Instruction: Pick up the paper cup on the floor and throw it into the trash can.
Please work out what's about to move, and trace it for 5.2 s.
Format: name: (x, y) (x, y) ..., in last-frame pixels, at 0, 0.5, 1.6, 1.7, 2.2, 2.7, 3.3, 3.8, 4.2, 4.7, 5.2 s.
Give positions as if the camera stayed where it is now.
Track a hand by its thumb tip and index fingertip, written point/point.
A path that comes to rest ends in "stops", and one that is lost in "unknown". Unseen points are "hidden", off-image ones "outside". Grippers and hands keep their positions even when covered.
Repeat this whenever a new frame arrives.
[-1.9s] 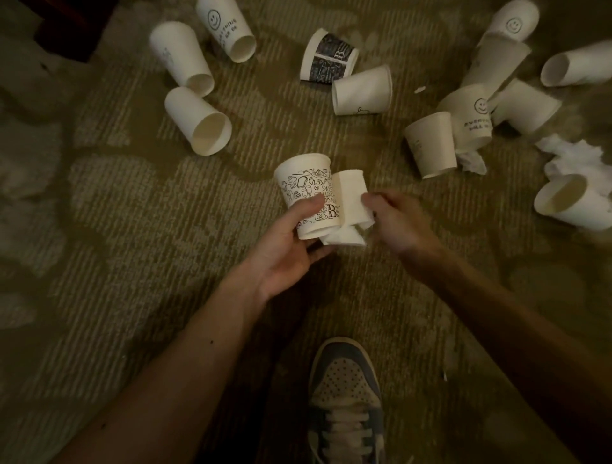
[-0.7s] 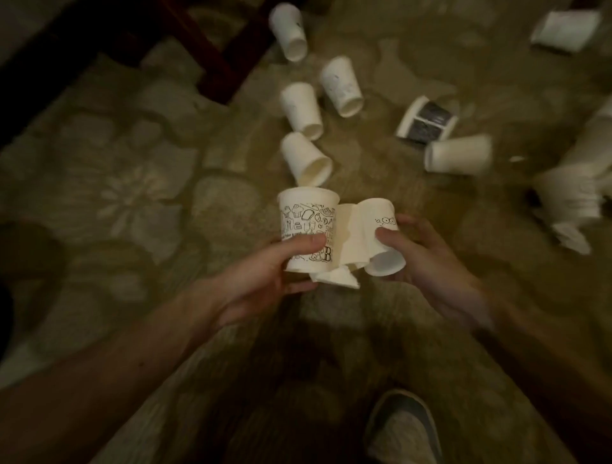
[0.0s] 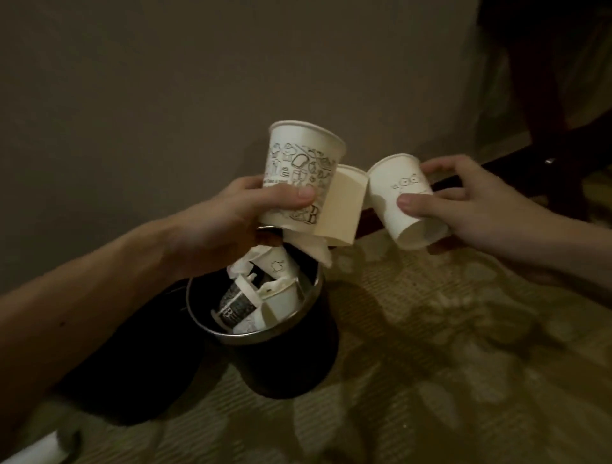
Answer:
bunch of paper cups with doodle print and tissue: (310, 187) (229, 279) (218, 264) hidden hidden hidden hidden hidden hidden hidden hidden
paper cup with cartoon face: (406, 200) (290, 271) stops
left hand: (309, 204)/(319, 199) (242, 295)/(249, 282) (216, 242)/(206, 252) (248, 251)/(226, 266) outside outside outside outside unknown
right hand: (395, 200)/(412, 167) (265, 273)/(283, 253) (257, 249)/(259, 256) (281, 281)/(294, 284) outside outside outside outside unknown

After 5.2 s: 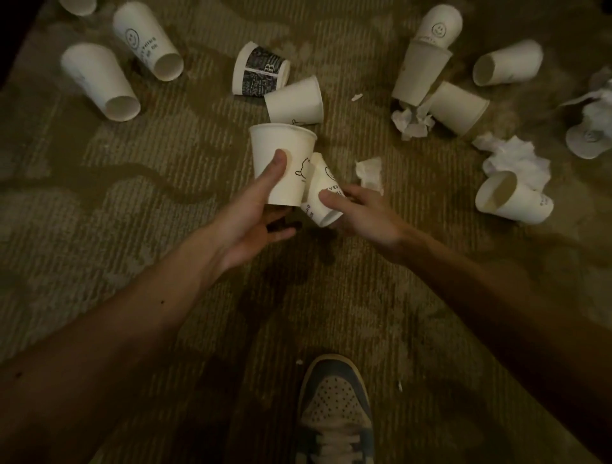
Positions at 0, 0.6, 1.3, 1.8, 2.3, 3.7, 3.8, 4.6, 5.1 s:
paper cup with cat drawing: (283, 163) (259, 154) (219, 131) (189, 142) outside hidden hidden hidden hidden
paper cup with smiley face: (322, 190) (275, 205) (251, 179) (214, 193) outside hidden hidden hidden hidden
paper cup with cat drawing: (295, 102) (295, 102) (281, 108) (253, 162) outside hidden hidden hidden hidden
left hand: (286, 158)/(298, 172) (249, 147)/(281, 171) (205, 119)/(251, 148) (178, 132)/(220, 161) unknown
right hand: (319, 193)/(324, 194) (279, 184)/(268, 201) (280, 138)/(270, 84) (235, 166)/(248, 131) outside unknown

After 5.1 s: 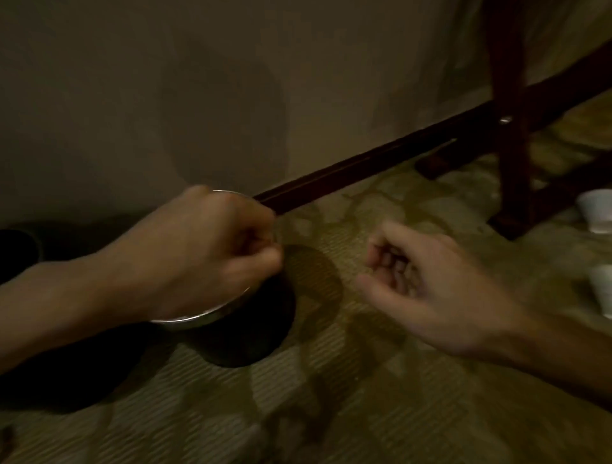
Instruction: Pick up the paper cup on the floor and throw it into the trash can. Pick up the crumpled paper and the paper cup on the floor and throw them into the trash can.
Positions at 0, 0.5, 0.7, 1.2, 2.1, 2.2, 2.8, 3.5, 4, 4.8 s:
left hand: (287, 249)/(255, 259) outside outside outside outside outside outside outside outside outside
right hand: (352, 285)/(362, 271) outside outside outside outside outside outside outside outside outside

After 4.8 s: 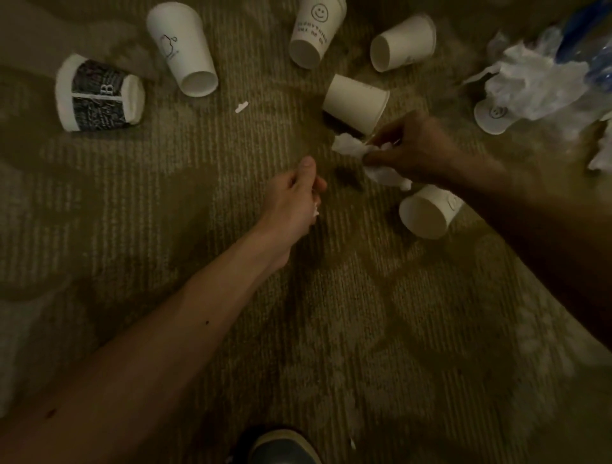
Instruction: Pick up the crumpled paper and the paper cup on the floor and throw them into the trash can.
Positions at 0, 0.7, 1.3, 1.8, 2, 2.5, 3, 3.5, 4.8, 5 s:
large crumpled white tissue: (375, 163) (288, 225) (380, 261) (268, 297) (95, 361) hidden hidden hidden hidden hidden
paper cup with smiley face: (431, 210) (431, 210) (472, 236) (322, 292) (129, 333) hidden hidden hidden hidden hidden
left hand: (306, 155)/(324, 185) (273, 166)/(294, 180) (397, 237)/(394, 257) (275, 250)/(286, 284) (122, 271)/(154, 330) unknown
right hand: (365, 154)/(364, 145) (290, 199)/(278, 208) (449, 221)/(470, 209) (326, 264)/(329, 229) (158, 289)/(181, 265) unknown

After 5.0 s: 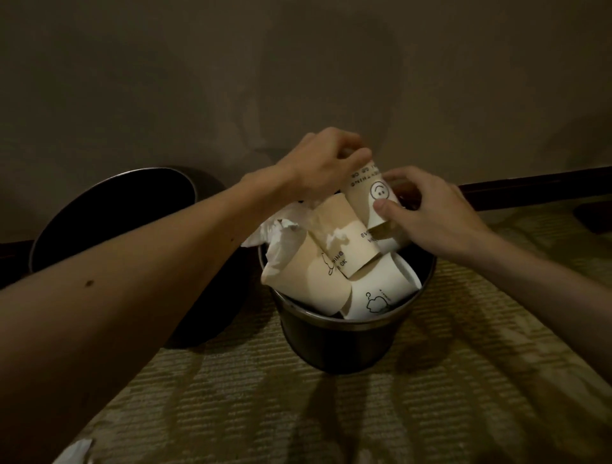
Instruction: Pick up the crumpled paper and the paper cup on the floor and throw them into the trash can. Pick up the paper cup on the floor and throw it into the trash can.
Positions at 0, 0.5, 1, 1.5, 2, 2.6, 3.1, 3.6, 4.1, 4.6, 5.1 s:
paper cup with smiley face: (371, 196) (465, 243) hidden hidden hidden hidden hidden hidden hidden hidden hidden
left hand: (370, 146)/(371, 158) (556, 199)/(505, 212) unknown
right hand: (374, 199)/(378, 173) outside unknown

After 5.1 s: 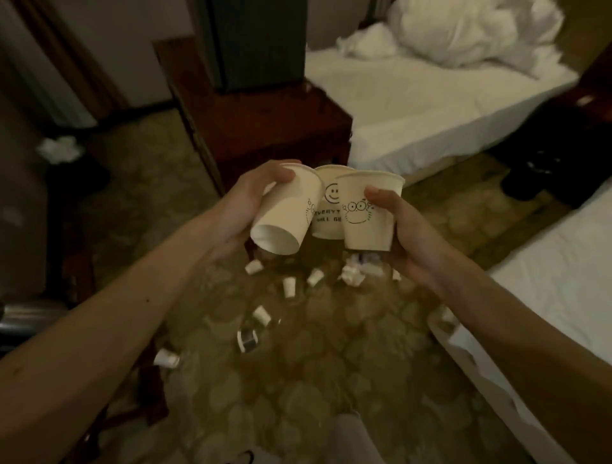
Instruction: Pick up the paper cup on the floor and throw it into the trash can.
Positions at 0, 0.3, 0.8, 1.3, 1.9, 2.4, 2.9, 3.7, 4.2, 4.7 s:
paper cup with cartoon face: (368, 210) (524, 115) (595, 23) (571, 24) (604, 59) outside (606, 46) outside (600, 105) (559, 151)
white paper cup with small drawing: (286, 209) (424, 98) (501, 9) (502, 18) (547, 68) (562, 65) (564, 59) (589, 87) (574, 120) (547, 159)
paper cup with smiley face: (329, 202) (451, 111) (530, 30) (533, 38) (568, 80) (584, 72) (579, 68) (593, 93) (582, 122) hidden
left hand: (294, 172)/(312, 171) (471, 41)/(440, 41) outside outside (571, 40)/(570, 53) (582, 41)/(578, 53) (580, 36)/(572, 47) (597, 69)/(584, 81) (583, 104)/(571, 115) (553, 142)/(541, 158)
right hand: (364, 194)/(349, 194) (541, 77)/(481, 90) outside/(558, 13) (581, 6)/(556, 24) (611, 49)/(589, 60) outside/(598, 62) (610, 38)/(591, 56) outside/(604, 80) (598, 101)/(586, 112) (553, 147)/(552, 158)

